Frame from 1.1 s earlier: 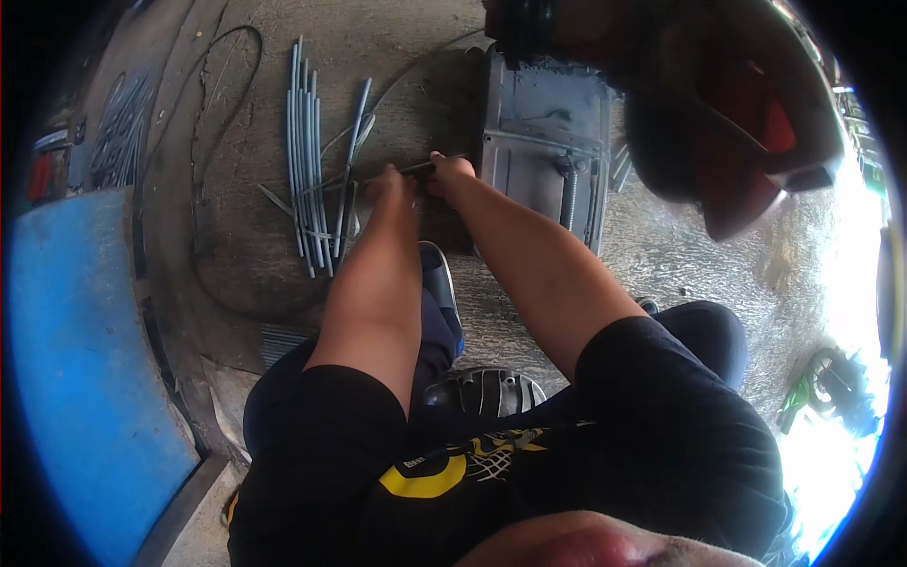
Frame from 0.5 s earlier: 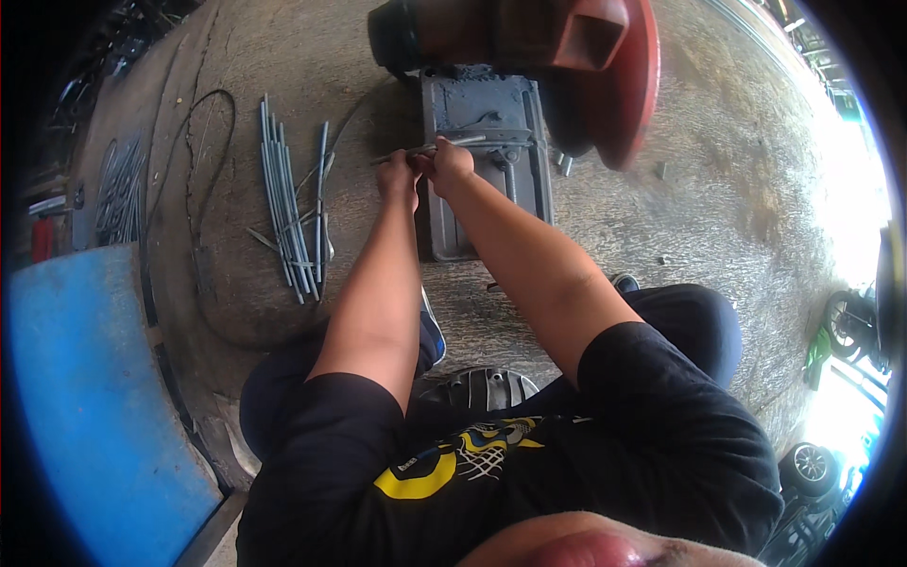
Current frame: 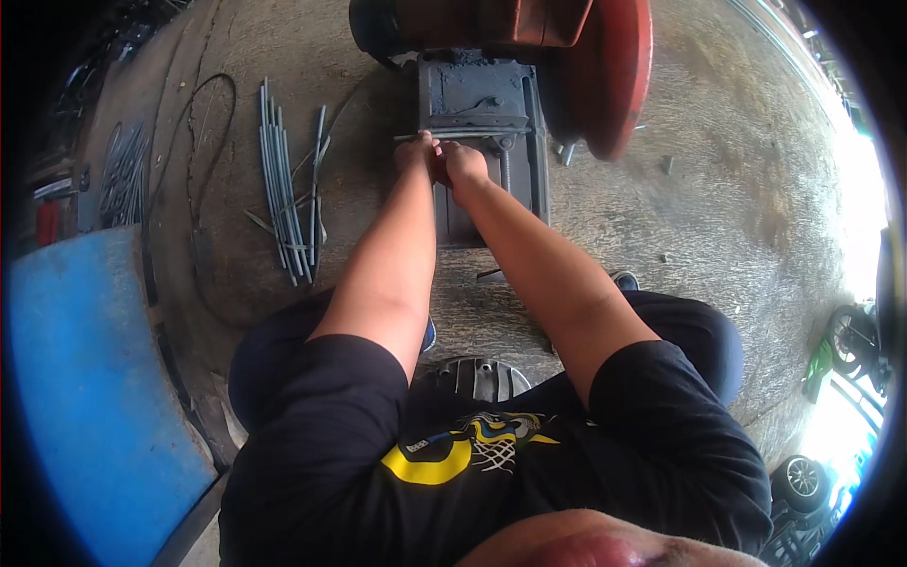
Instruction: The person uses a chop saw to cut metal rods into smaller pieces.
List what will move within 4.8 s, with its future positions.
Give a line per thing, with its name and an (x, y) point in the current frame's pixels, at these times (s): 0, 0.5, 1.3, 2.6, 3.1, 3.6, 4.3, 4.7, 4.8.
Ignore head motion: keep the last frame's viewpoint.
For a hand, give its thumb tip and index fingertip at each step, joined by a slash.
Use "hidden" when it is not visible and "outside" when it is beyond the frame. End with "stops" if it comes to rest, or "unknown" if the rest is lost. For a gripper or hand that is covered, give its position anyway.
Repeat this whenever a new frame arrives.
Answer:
left hand: (419, 134)/(426, 142) (416, 134)/(421, 138) (404, 134)/(398, 136) (404, 141)/(403, 139) (405, 139)/(402, 141) (415, 141)/(404, 139) (412, 138)/(405, 139) (414, 140)/(388, 137) (421, 141)/(391, 135)
right hand: (439, 143)/(429, 147) (442, 166)/(436, 171) (538, 156)/(542, 152) (526, 144)/(525, 132) (530, 143)/(523, 129) (527, 142)/(538, 130) (540, 152)/(551, 146) (602, 72)/(612, 60) (648, 14)/outside

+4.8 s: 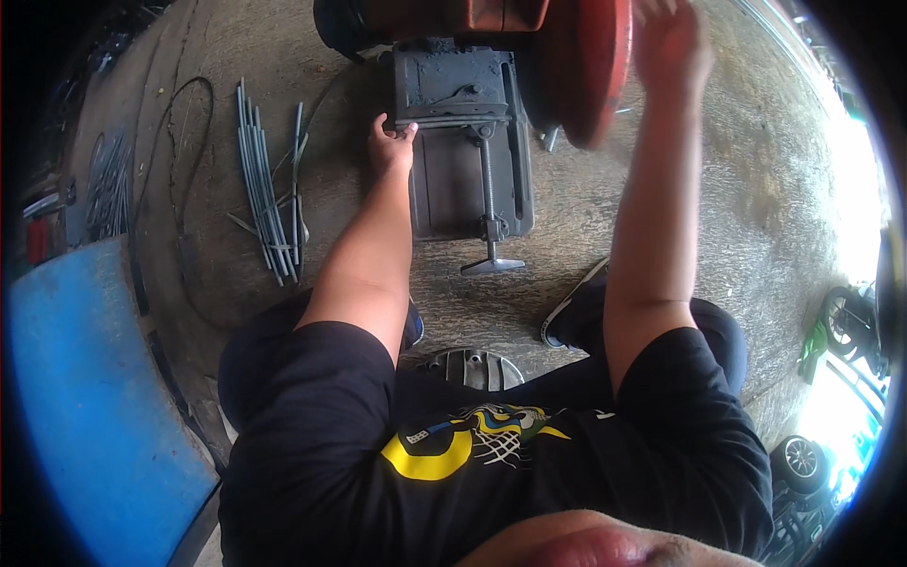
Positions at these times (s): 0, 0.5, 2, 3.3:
red chop saw head: (522, 26) (510, 44) (493, 103) hidden
left hand: (408, 131)/(377, 125) (402, 120)/(370, 123) (398, 174)/(397, 175) (404, 173)/(408, 176)
right hand: outside outside (543, 172)/(589, 133) unknown

